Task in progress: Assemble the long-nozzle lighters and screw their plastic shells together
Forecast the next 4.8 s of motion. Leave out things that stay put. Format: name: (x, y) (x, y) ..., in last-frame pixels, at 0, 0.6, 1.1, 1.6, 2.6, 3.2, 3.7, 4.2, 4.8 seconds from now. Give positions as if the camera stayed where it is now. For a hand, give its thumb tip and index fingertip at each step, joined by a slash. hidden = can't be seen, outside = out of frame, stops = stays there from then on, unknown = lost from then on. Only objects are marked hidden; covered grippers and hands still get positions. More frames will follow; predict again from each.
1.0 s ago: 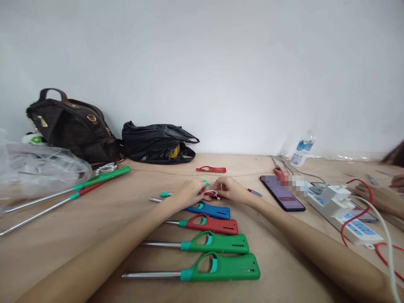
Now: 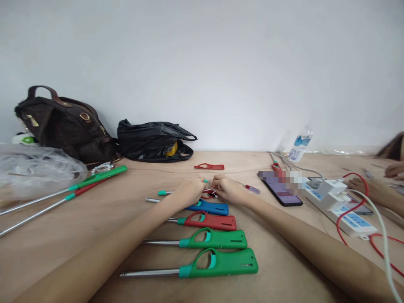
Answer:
small teal trigger piece: (205, 181) (205, 181) (205, 181) (205, 181) (202, 179) (208, 190) stops
left hand: (200, 190)/(203, 193) (199, 189)/(200, 196) (199, 188)/(201, 192) (200, 190)/(202, 195) (200, 179)/(202, 183) (203, 189)/(205, 193) (206, 190)/(207, 193) (206, 191)/(208, 193) (206, 191)/(211, 193)

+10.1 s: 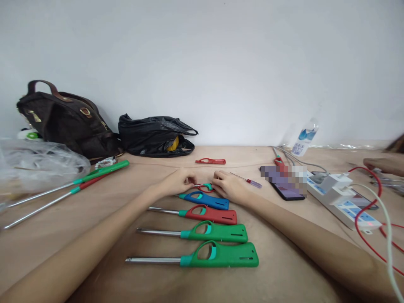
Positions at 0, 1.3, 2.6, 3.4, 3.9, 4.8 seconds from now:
red plastic shell half: (211, 161) (211, 161) (213, 163) (214, 183) stops
right hand: (212, 186)/(214, 189) (215, 187)/(214, 189) (217, 166)/(218, 163) (217, 187)/(214, 182) (216, 188)/(212, 183) (215, 189)/(211, 183)

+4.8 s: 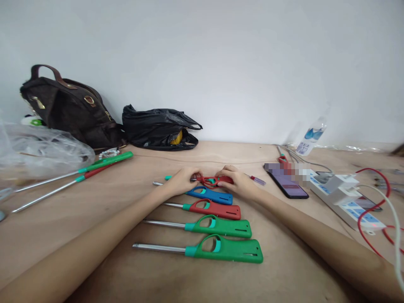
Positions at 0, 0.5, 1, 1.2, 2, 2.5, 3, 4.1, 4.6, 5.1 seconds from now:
red long-nozzle lighter: (208, 183) (208, 183) (208, 182) (208, 182) (208, 182) (212, 176) (216, 173) (225, 167) (219, 172) (217, 178)
left hand: (197, 181)/(203, 180) (198, 181)/(202, 181) (200, 181)/(203, 182) (201, 180)/(203, 183) (201, 180)/(200, 183) (197, 174)/(204, 176) (207, 173)/(213, 174) (186, 159)/(183, 158) (214, 172)/(211, 174) (211, 177)/(209, 181)
right hand: (218, 183)/(214, 178) (219, 185)/(216, 181) (218, 185)/(216, 180) (219, 185)/(219, 182) (220, 183)/(220, 182) (225, 182)/(224, 177) (217, 180)/(218, 178) (222, 170)/(229, 169) (226, 174)/(223, 176) (224, 178)/(222, 182)

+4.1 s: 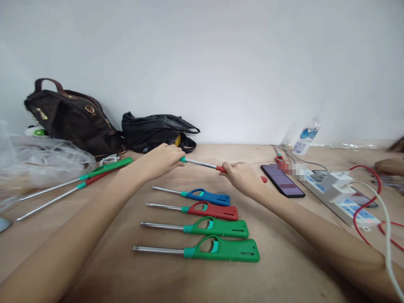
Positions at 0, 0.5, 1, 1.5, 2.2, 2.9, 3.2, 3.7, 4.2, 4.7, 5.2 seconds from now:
red long-nozzle lighter: (222, 169) (216, 175) (214, 180) (200, 173) (213, 181) (212, 184) stops
left hand: (184, 163)/(180, 162) (211, 175)/(208, 177) (208, 179)/(206, 183) (190, 175)/(186, 176) (221, 185)/(226, 181) (219, 187)/(223, 189) stops
right hand: (219, 173)/(226, 171) (222, 176)/(220, 179) (220, 181)/(219, 184) (226, 179)/(231, 179) (232, 183)/(232, 182) (255, 193)/(254, 198) (233, 179)/(232, 184) (228, 181)/(229, 185) (230, 180)/(229, 182) (227, 182)/(229, 183) (227, 183)/(228, 184)

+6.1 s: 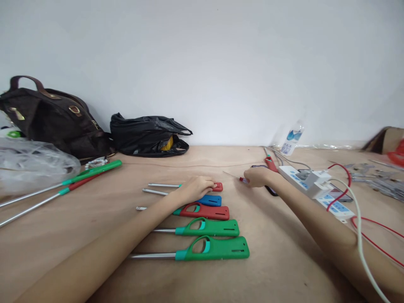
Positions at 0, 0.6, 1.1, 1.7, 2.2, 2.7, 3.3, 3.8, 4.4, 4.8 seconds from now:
small purple-handled screwdriver: (243, 179) (228, 154) (221, 162) (218, 165) (219, 164) (222, 168) stops
right hand: (249, 186)/(251, 184) (229, 153)/(231, 153) (218, 155)/(221, 155) (216, 160)/(218, 159) (216, 164)/(216, 159) (220, 163)/(223, 162) (219, 163)/(221, 163) (219, 163)/(223, 164) (218, 166)/(222, 167) (217, 165)/(218, 165)

